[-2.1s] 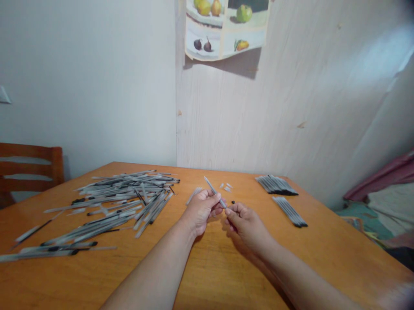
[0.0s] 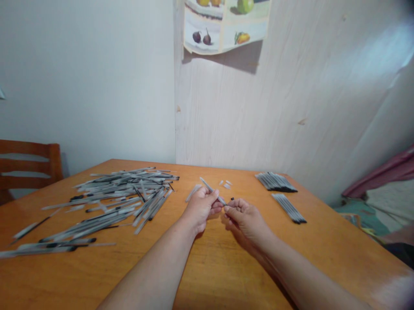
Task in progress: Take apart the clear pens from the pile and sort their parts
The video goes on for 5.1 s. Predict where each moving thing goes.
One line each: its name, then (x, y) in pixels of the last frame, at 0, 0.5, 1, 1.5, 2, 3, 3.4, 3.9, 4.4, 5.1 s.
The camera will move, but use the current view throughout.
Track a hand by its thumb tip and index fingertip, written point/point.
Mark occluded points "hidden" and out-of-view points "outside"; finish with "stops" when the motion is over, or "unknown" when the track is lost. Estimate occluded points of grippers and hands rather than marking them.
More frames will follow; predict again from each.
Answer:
clear pen barrel: (213, 191) (210, 191) (205, 191) (203, 191) (203, 191) (206, 191) (189, 184) (180, 185) stops
small black pen tip: hidden (227, 205) (230, 204) (243, 200) (240, 203) hidden hidden hidden hidden (240, 203)
black ink refill: hidden hidden hidden hidden hidden (222, 205) (212, 199) (223, 197) (222, 200) (218, 201)
left hand: (219, 192)/(216, 195) (216, 190)/(213, 194) (209, 188)/(209, 192) (207, 188)/(207, 191) (207, 188)/(207, 192) (213, 187)/(210, 192) (193, 181)/(193, 185) (182, 180)/(183, 182) stops
right hand: (225, 207)/(229, 210) (225, 208)/(230, 210) (229, 205)/(233, 207) (245, 202)/(244, 205) (243, 205)/(241, 206) (225, 208)/(227, 214) (229, 211)/(231, 217) (234, 208)/(236, 215) (230, 209)/(232, 214) (226, 211)/(223, 211)

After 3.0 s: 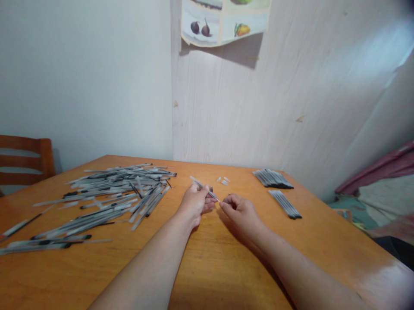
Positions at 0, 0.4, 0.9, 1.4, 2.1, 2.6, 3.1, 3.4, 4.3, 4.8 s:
clear pen barrel: (203, 188) (186, 181) (178, 181) (178, 181) (179, 181) (178, 181) (178, 178) (180, 180) (185, 188) (187, 188)
black ink refill: (219, 201) (210, 195) (220, 194) (220, 196) (216, 197) stops
left hand: (210, 184)/(208, 189) (191, 178)/(190, 182) (180, 176)/(181, 178) (181, 176)/(182, 180) (182, 177)/(183, 181) (182, 177)/(183, 180) (182, 179)/(185, 181) (182, 184)/(183, 184) (181, 192)/(182, 195) (179, 194)/(183, 194)
right hand: (222, 204)/(224, 210) (226, 207)/(228, 213) (231, 204)/(233, 211) (228, 205)/(230, 210) (223, 207)/(220, 208) (223, 209)/(217, 206) (222, 208)/(218, 206) (222, 206)/(219, 206) stops

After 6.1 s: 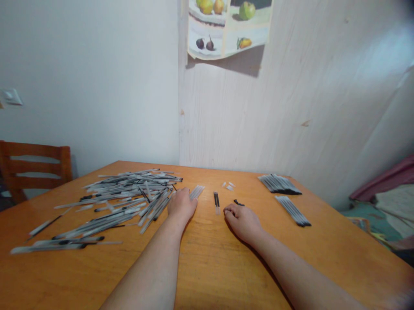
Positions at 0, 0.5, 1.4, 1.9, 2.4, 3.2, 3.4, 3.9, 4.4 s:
clear pen barrel: hidden hidden hidden hidden hidden hidden hidden (154, 212) (161, 177)
left hand: (195, 199)/(190, 197) (197, 199)/(190, 195) (196, 192)/(191, 190) (184, 181)/(183, 182) (126, 198)/(130, 198) (145, 216)/(147, 217) (145, 226)/(147, 226) (148, 221)/(148, 219) (158, 192)/(157, 201)

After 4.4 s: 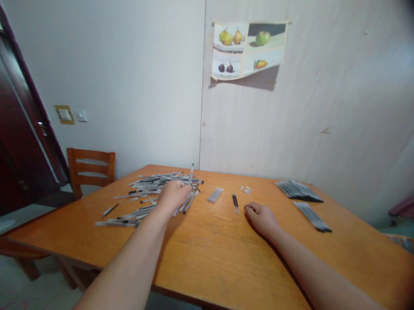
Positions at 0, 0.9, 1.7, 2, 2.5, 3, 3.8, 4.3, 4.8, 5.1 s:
clear pen barrel: (191, 177) (245, 187) (240, 190) (239, 189) (236, 188) (222, 185) (215, 187) (221, 189) (223, 190) (224, 192)
clear pen cap: hidden hidden hidden hidden (246, 203) (242, 208) (274, 193) (266, 193) (259, 193) (251, 189)
left hand: (190, 189)/(188, 196) (247, 193)/(247, 199) (242, 190)/(242, 191) (242, 189)/(241, 191) (240, 189)/(239, 192) (230, 184)/(227, 188) (220, 185)/(219, 188) (226, 189)/(225, 193) (229, 190)/(228, 193) (230, 190)/(228, 195)
right hand: (248, 209)/(246, 214) (252, 202)/(250, 211) (249, 203)/(247, 208) (248, 202)/(246, 209) (245, 201)/(244, 209) (243, 208)/(245, 216) (272, 194)/(268, 198) unknown

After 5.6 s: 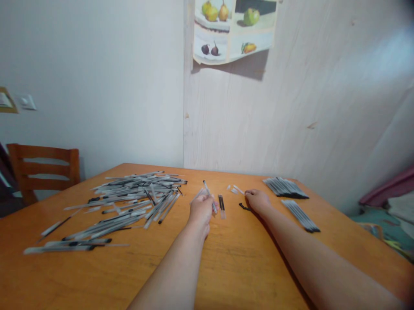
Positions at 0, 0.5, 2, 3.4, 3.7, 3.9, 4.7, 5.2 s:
clear pen barrel: (210, 195) (227, 194) (226, 195) (225, 195) (225, 196) (223, 195) (221, 196) (214, 194)
small black pen tip: hidden hidden hidden hidden hidden hidden (240, 210) (249, 202)
left hand: (216, 194)/(215, 200) (230, 201)/(231, 205) (234, 196)/(234, 201) (233, 196)/(232, 202) (232, 195)/(231, 202) (233, 196)/(231, 202) (228, 194)/(228, 200) (218, 193)/(221, 197)
right hand: (247, 195)/(244, 196) (252, 196)/(249, 201) (243, 205)/(240, 215) (241, 206)/(237, 215) (242, 205)/(237, 213) (240, 208)/(239, 216) (238, 213)/(241, 213) (248, 204)/(250, 206)

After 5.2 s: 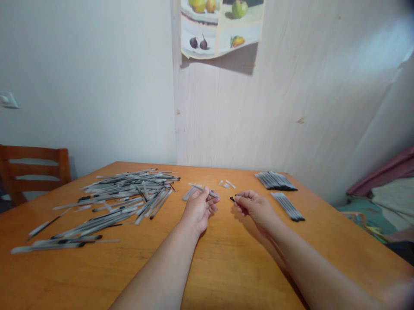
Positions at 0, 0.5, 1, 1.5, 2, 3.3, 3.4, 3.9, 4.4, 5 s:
clear pen barrel: (204, 189) (201, 189) (201, 189) (201, 189) (209, 193) (187, 185) (187, 184) (195, 187) stops
left hand: (208, 189)/(211, 192) (206, 188)/(208, 191) (206, 187)/(208, 191) (207, 188)/(209, 192) (214, 190)/(215, 195) (193, 183)/(195, 189) (194, 183)/(196, 190) (202, 187)/(202, 194) (202, 190)/(202, 196) (203, 190)/(202, 198)
right hand: (236, 198)/(238, 200) (246, 202)/(243, 204) (245, 202)/(242, 203) (249, 198)/(245, 197) (225, 203)/(225, 207) (230, 207)/(232, 211) (228, 207)/(231, 212) (224, 209)/(224, 212) (224, 210)/(224, 214) (223, 210)/(220, 209)

